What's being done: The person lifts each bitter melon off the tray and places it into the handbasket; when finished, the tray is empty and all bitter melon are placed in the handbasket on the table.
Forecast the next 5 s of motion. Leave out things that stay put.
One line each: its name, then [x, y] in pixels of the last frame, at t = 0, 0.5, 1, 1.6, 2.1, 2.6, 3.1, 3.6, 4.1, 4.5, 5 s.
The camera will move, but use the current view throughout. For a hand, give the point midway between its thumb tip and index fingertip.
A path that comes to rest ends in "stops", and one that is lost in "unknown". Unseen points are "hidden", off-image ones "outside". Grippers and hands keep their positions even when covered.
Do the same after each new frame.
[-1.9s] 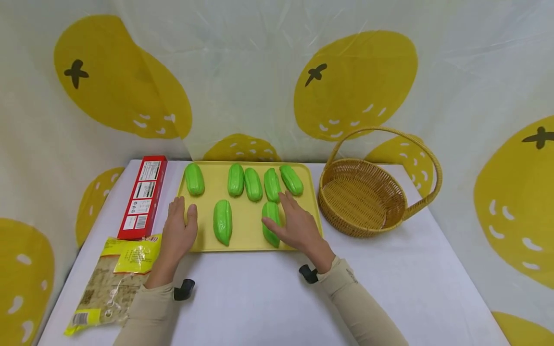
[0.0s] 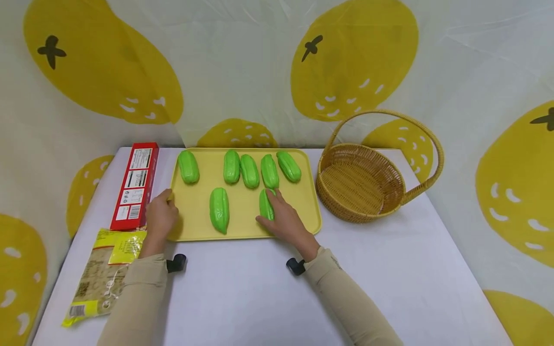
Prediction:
green bitter melon: [267, 207] [268, 205] [273, 197] [303, 179] [327, 173] [338, 172] [338, 169] [338, 166] [333, 171] stops
right hand: [267, 203] [268, 202] [273, 193] [307, 173] [334, 164] [346, 163] [346, 159] [347, 157] [339, 163] stops

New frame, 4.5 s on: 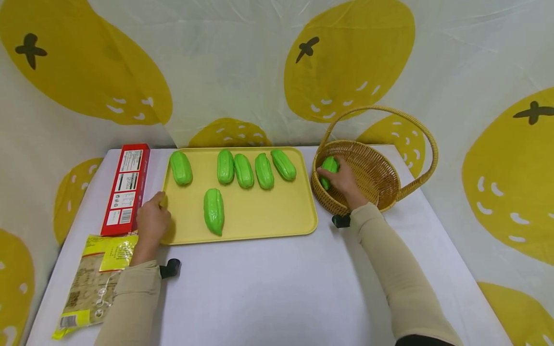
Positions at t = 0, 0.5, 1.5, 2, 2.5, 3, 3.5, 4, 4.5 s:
right hand: [332, 163] [333, 163] [334, 157] [312, 157] [287, 165] [260, 179] [237, 192] [221, 199] [209, 205]

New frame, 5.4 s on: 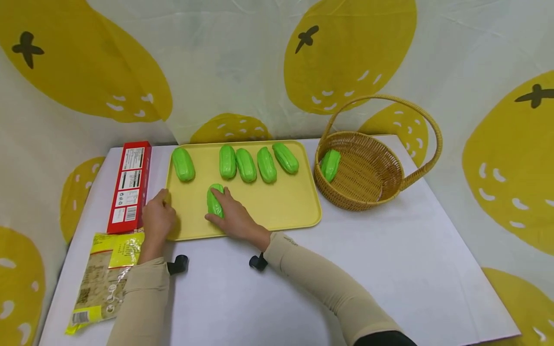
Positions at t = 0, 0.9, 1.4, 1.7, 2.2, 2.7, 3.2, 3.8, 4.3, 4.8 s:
green bitter melon: [216, 203] [221, 194] [234, 187] [243, 183] [260, 175] [270, 171] [288, 169] [307, 167] [320, 166] [333, 162]
right hand: [213, 202] [219, 191] [234, 183] [244, 177] [262, 168] [275, 164] [292, 161] [311, 159] [325, 158] [339, 155]

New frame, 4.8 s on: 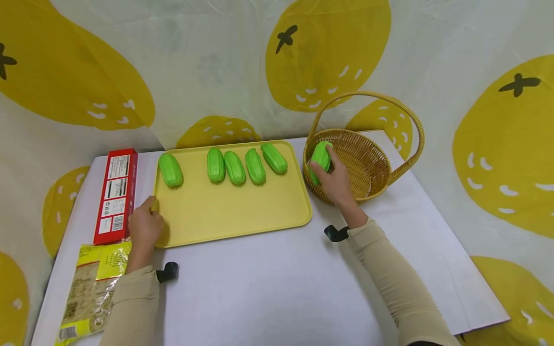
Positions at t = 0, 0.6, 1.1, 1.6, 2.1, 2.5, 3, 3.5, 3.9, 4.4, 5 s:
green bitter melon: [320, 161] [332, 159] [336, 159] [336, 162] [333, 162] [331, 161] [331, 164] stops
right hand: [326, 153] [338, 150] [342, 151] [341, 154] [338, 154] [336, 156] [336, 159] [338, 159] [343, 156] [334, 148] [309, 148]

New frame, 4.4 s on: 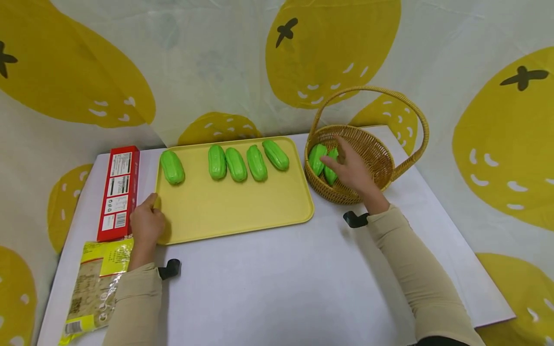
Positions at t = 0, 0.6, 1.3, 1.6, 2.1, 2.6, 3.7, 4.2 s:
right hand: [335, 144] [310, 144] [291, 145] [284, 147] [280, 148] stops

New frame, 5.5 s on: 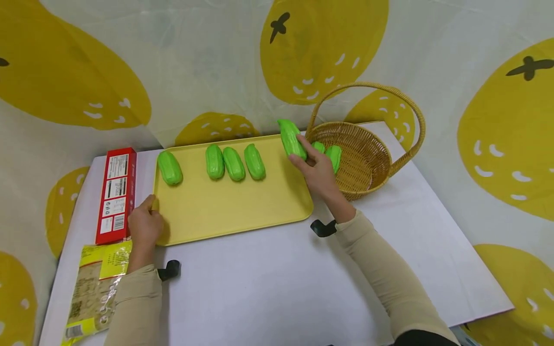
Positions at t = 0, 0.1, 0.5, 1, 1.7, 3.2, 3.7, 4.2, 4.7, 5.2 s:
green bitter melon: [293, 140] [297, 141] [309, 141] [326, 147] [350, 148] [349, 160] [347, 162] [345, 167] [345, 168] hidden
right hand: [300, 145] [304, 145] [317, 145] [334, 149] [358, 148] [355, 158] [354, 162] [353, 162] [350, 149] [321, 144]

